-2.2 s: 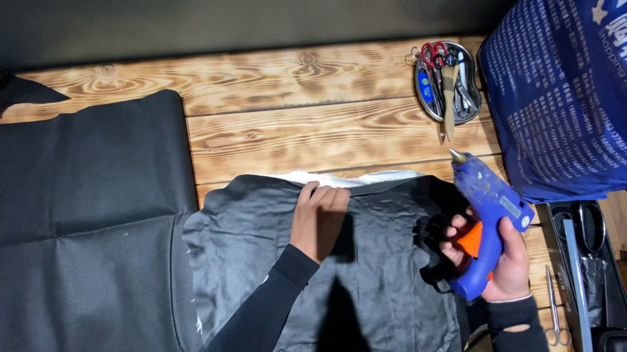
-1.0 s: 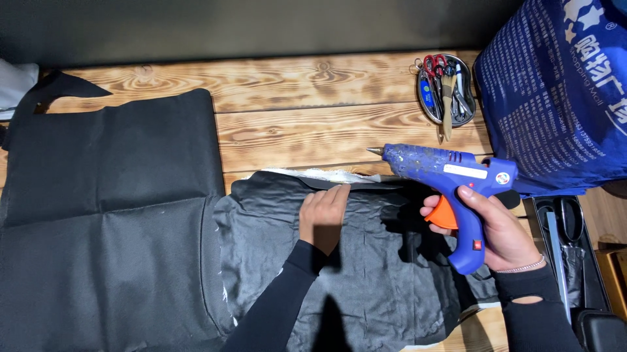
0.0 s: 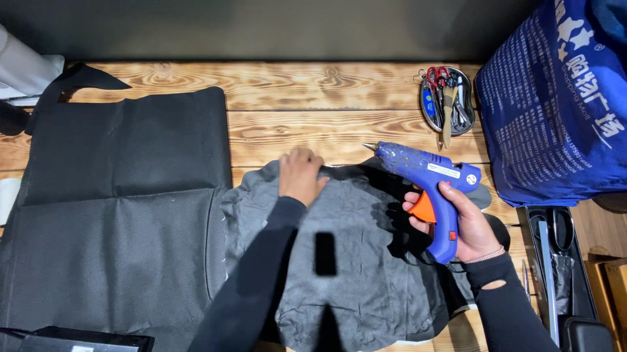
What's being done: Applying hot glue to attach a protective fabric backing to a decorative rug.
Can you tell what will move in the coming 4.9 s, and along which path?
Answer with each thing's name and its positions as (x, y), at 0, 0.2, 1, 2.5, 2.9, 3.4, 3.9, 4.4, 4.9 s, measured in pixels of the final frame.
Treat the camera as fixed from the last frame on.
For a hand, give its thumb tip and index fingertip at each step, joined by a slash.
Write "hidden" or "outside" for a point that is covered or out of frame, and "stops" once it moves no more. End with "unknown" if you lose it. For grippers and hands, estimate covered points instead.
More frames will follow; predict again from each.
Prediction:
blue hot glue gun with orange trigger: (433, 178) (429, 183) (409, 174) (383, 167) (381, 167) (383, 168) (384, 169) (387, 169) (393, 171)
left hand: (327, 178)/(321, 162) (314, 178)/(309, 165) (308, 191)/(309, 185) (317, 192)/(317, 185) stops
right hand: (444, 184)/(416, 184) (440, 187)/(412, 189) (416, 179)/(399, 183) (381, 174)/(377, 174) (378, 175)/(376, 177) (380, 176)/(379, 181) (382, 178)/(380, 183) (384, 178)/(383, 182) (390, 179)/(383, 186)

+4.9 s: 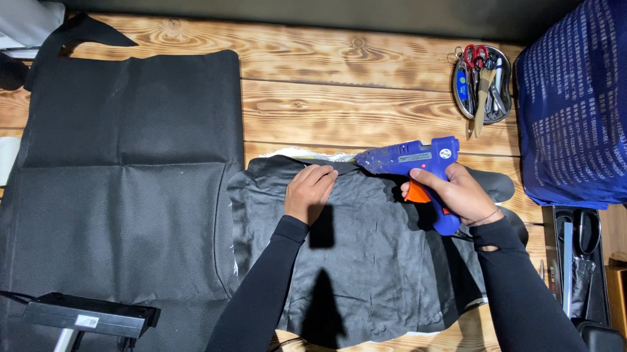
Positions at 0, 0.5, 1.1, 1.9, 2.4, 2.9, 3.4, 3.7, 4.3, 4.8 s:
blue hot glue gun with orange trigger: (419, 164) (430, 164) (420, 168) (417, 160) (414, 160) (411, 162) (416, 162) (416, 163) (412, 166) (403, 163)
black cut-out fabric backing: (368, 244) (367, 241) (368, 235) (372, 238) (372, 238) (372, 238) (372, 238) (372, 238) (369, 252) (368, 257)
left hand: (333, 179)/(334, 172) (332, 168)/(332, 162) (346, 176)/(341, 156) (343, 176)/(334, 155) (340, 173)/(330, 150) (341, 173)/(335, 154) (342, 172)/(329, 147) (342, 172)/(309, 144) (301, 176)/(296, 171) (294, 194)/(293, 190)
right hand: (416, 172)/(406, 178) (434, 167)/(413, 169) (429, 171)/(404, 172) (431, 164)/(404, 165) (429, 165)/(402, 164) (425, 168)/(399, 168) (431, 169)/(405, 167) (431, 169)/(405, 167) (428, 171)/(401, 173) (411, 166)/(389, 172)

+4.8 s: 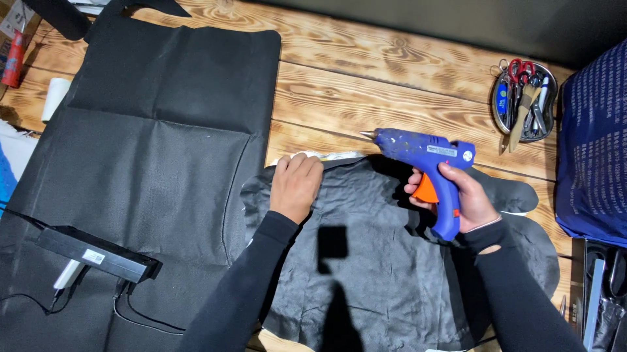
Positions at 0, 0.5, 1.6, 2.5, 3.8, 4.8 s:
blue hot glue gun with orange trigger: (434, 161) (415, 153) (369, 143) (373, 141) (334, 143) (347, 139)
left hand: (320, 174)/(320, 170) (314, 174)/(319, 163) (310, 177)/(316, 165) (310, 178)/(314, 167) (295, 179)/(296, 170) (296, 179)/(296, 170)
right hand: (442, 165)/(418, 169) (420, 161)/(406, 175) (368, 152)/(361, 162) (371, 151)/(369, 163) (332, 153)/(335, 161) (344, 151)/(353, 165)

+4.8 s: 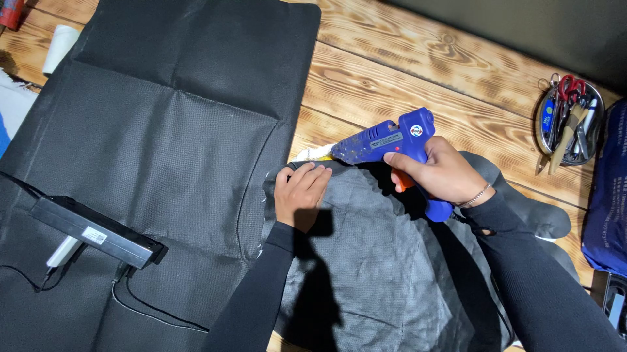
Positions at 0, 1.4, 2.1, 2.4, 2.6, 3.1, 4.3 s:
blue hot glue gun with orange trigger: (393, 147) (427, 141) (440, 139) (442, 139) (445, 140) (399, 143) (398, 145)
left hand: (326, 179)/(328, 169) (345, 184)/(347, 172) (357, 175)/(357, 165) (353, 177)/(354, 165) (351, 177)/(353, 166) (338, 179)/(339, 169) (339, 179)/(339, 169)
right hand: (389, 158)/(395, 174) (423, 155)/(431, 174) (435, 152)/(441, 168) (438, 153)/(444, 171) (440, 153)/(449, 171) (394, 156)/(401, 170) (393, 161)/(409, 175)

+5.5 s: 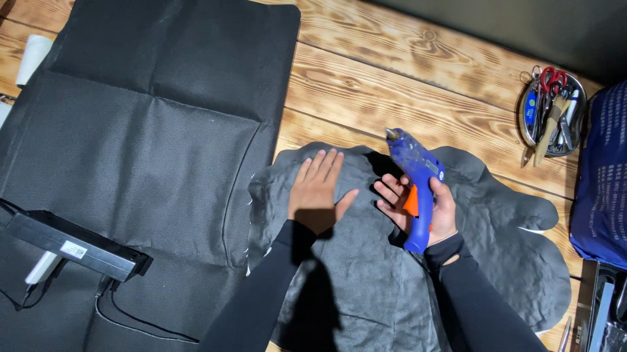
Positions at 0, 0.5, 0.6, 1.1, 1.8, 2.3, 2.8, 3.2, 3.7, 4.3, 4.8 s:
left hand: (355, 190)/(338, 154) (360, 188)/(348, 158) (360, 188)/(348, 158) (359, 197)/(334, 155) (332, 185)/(303, 157) (327, 187)/(298, 159) (352, 192)/(331, 159) (345, 192)/(319, 155) (342, 190)/(332, 162) (357, 187)/(358, 164) (337, 194)/(299, 162)

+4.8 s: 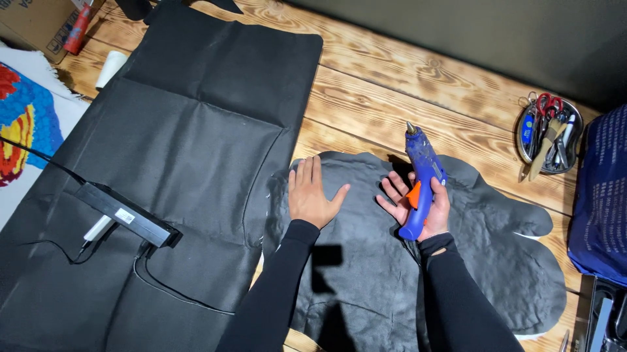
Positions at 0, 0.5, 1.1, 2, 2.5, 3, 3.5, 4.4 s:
blue hot glue gun with orange trigger: (423, 171) (423, 171) (423, 169) (425, 181) (427, 188) (428, 186) (430, 182) (427, 175)
left hand: (347, 186)/(315, 156) (342, 183)/(306, 155) (336, 187)/(304, 161) (328, 178)/(313, 151) (287, 167)/(283, 164) (289, 176)/(288, 169) (290, 181)/(290, 174) (281, 207)/(277, 197)
right hand: (434, 178)/(412, 178) (432, 177)/(410, 177) (435, 175)/(412, 176) (436, 180)/(414, 185) (440, 181)/(419, 204) (442, 179)/(422, 202) (443, 175)/(423, 198) (441, 172)/(424, 195)

